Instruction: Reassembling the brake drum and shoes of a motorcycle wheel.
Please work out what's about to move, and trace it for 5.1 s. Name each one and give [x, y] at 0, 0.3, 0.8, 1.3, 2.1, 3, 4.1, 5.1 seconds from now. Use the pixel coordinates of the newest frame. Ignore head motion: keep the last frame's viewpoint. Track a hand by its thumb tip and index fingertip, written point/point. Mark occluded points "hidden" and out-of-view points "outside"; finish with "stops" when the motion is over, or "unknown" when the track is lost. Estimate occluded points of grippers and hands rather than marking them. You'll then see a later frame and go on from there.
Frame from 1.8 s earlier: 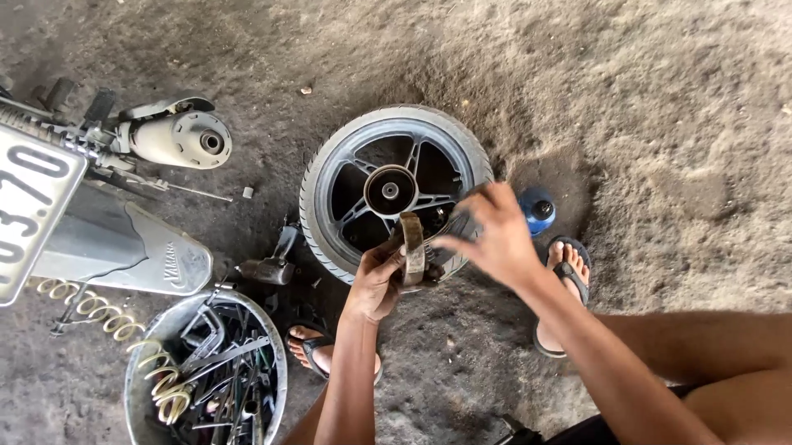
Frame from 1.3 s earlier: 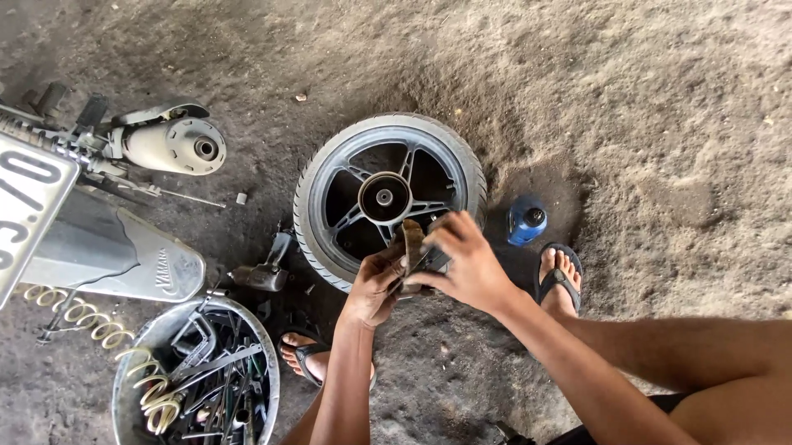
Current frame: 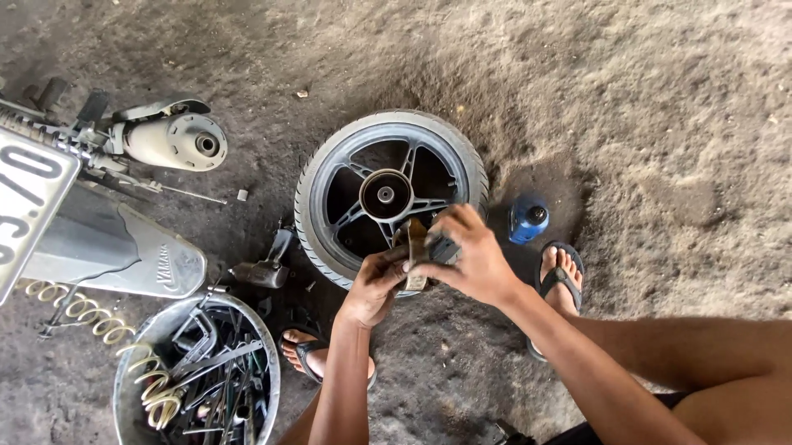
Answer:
round brake plate with brake shoes: [413, 255] [414, 256] [421, 260] [416, 253] [422, 259] [447, 249] [420, 248] [416, 247]
thin hacksaw blade: [427, 251] [434, 244] [448, 231] [422, 262] hidden [507, 224] [469, 234] [433, 249]
left hand: [415, 262]/[422, 242] [415, 266]/[425, 248] [425, 268]/[434, 250] [423, 263]/[432, 243] [414, 288]/[417, 289] [428, 271]/[441, 265] [411, 244]/[422, 259] [416, 244]/[425, 262]
right hand: [411, 273]/[432, 244] [421, 264]/[440, 238] [440, 249]/[460, 223] [409, 285]/[429, 249] [449, 209]/[430, 252] [460, 210]/[454, 219] [486, 230]/[472, 198] [432, 254]/[450, 225]

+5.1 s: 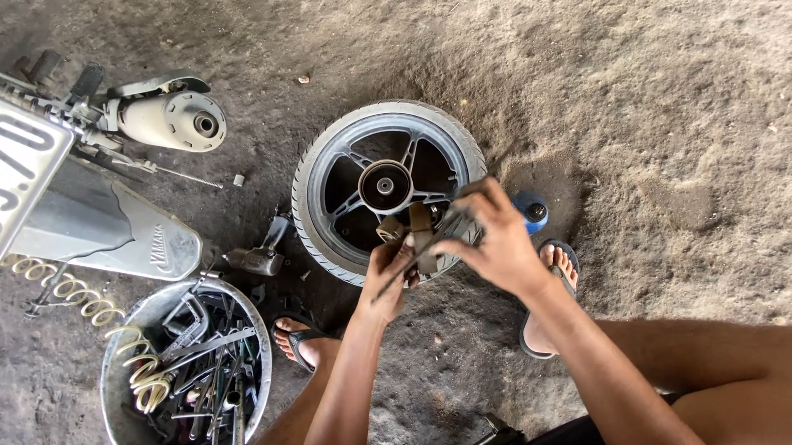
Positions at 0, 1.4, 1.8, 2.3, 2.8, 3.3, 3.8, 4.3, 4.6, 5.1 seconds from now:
thin hacksaw blade: [433, 241] [429, 250] [454, 230] [439, 242] [460, 216] [454, 229] [438, 239] [459, 213] [446, 229] [441, 240]
left hand: [415, 236]/[423, 254] [421, 233]/[421, 259] [423, 241]/[419, 265] [423, 240]/[423, 262] [424, 242]/[426, 261] [424, 240]/[426, 257] [418, 236]/[427, 244] [417, 234]/[422, 236] [414, 234]/[421, 235] [421, 238]/[427, 242]
right hand: [433, 246]/[452, 217] [422, 265]/[445, 231] [440, 245]/[465, 213] [426, 258]/[448, 229] [446, 238]/[477, 204] [434, 250]/[460, 213] [422, 253]/[449, 220] [441, 229]/[472, 200] [429, 241]/[456, 211] [424, 253]/[447, 222]

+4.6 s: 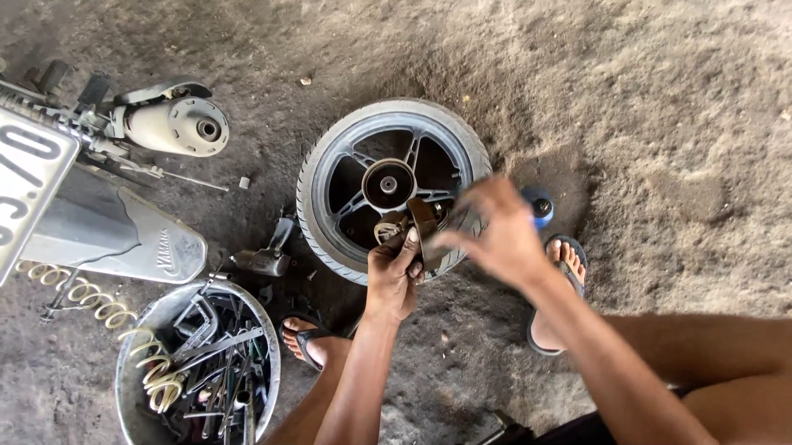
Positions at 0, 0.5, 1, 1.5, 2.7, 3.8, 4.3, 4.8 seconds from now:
round brake plate with brake shoes: [415, 232] [419, 237] [417, 239] [419, 238] [417, 239] [411, 241] [390, 259] [395, 272]
thin hacksaw blade: [445, 227] [440, 238] [457, 215] [433, 250] [468, 205] [485, 261] [451, 272] [421, 247]
left hand: [415, 233]/[422, 233] [421, 236]/[428, 241] [418, 237]/[423, 238] [424, 239]/[429, 243] [416, 235]/[423, 238] [356, 224]/[360, 196] [400, 269]/[392, 227] [406, 278]/[406, 237]
right hand: [428, 240]/[455, 209] [424, 252]/[447, 220] [443, 228]/[470, 197] [419, 266]/[443, 232] [465, 202]/[496, 190] [437, 243]/[445, 245] [419, 274]/[419, 263] [431, 252]/[423, 238]

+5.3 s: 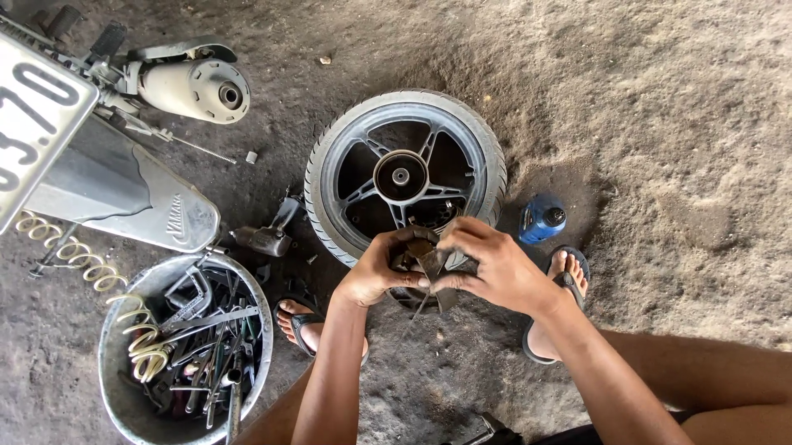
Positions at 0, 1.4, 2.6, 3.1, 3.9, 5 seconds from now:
thin hacksaw blade: [437, 274] [453, 256] [436, 276] [454, 246] [439, 274] [458, 239]
right hand: [428, 288]/[437, 252] [444, 273]/[459, 235] [427, 303]/[437, 265] [453, 246]/[468, 217] [428, 294]/[438, 262] [461, 241]/[478, 211]

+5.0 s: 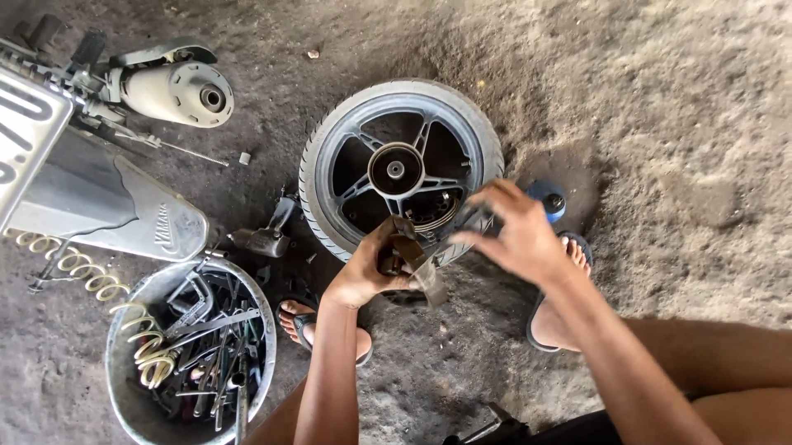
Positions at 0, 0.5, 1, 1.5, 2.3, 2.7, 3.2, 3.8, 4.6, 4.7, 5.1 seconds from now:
round brake plate with brake shoes: [407, 263] [400, 263] [403, 261] [403, 257] [395, 250] [401, 252] [398, 242] [406, 237] [399, 237] stops
thin hacksaw blade: [448, 237] [420, 278] [443, 243] [443, 242] [436, 250] [419, 269] [452, 216] [461, 209] [456, 213] [446, 228] [458, 215]
left hand: [428, 285]/[419, 237] [409, 267]/[400, 226] [412, 261]/[406, 224] [409, 248]/[402, 210] [394, 239]/[394, 208] [403, 240]/[402, 211] [396, 227]/[383, 196] [406, 220]/[379, 196] [408, 238]/[366, 221] [410, 236]/[369, 219] [399, 231]/[359, 217]
right hand: [451, 240]/[467, 208] [420, 277]/[433, 243] [436, 249]/[451, 222] [435, 253]/[449, 224] [426, 257]/[446, 230] [415, 278]/[429, 250] [447, 221]/[473, 201] [456, 212]/[481, 201] [445, 218]/[465, 211] [434, 230]/[449, 220] [454, 223]/[471, 209]

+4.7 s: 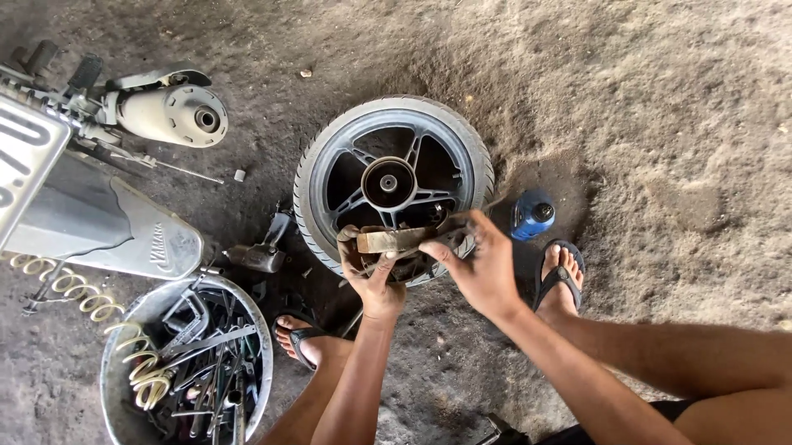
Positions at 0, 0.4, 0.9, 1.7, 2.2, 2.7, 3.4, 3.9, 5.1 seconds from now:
thin hacksaw blade: [436, 240] [448, 227] [449, 222] [433, 240] [448, 230] [452, 225] [422, 249] [444, 230] [440, 230]
right hand: [424, 242]/[439, 232] [443, 234]/[460, 221] [462, 226]/[474, 218] [437, 245]/[449, 232] [441, 235]/[458, 220] [455, 230]/[470, 219] [428, 251]/[443, 238] [440, 233]/[459, 218] [434, 232]/[458, 215]

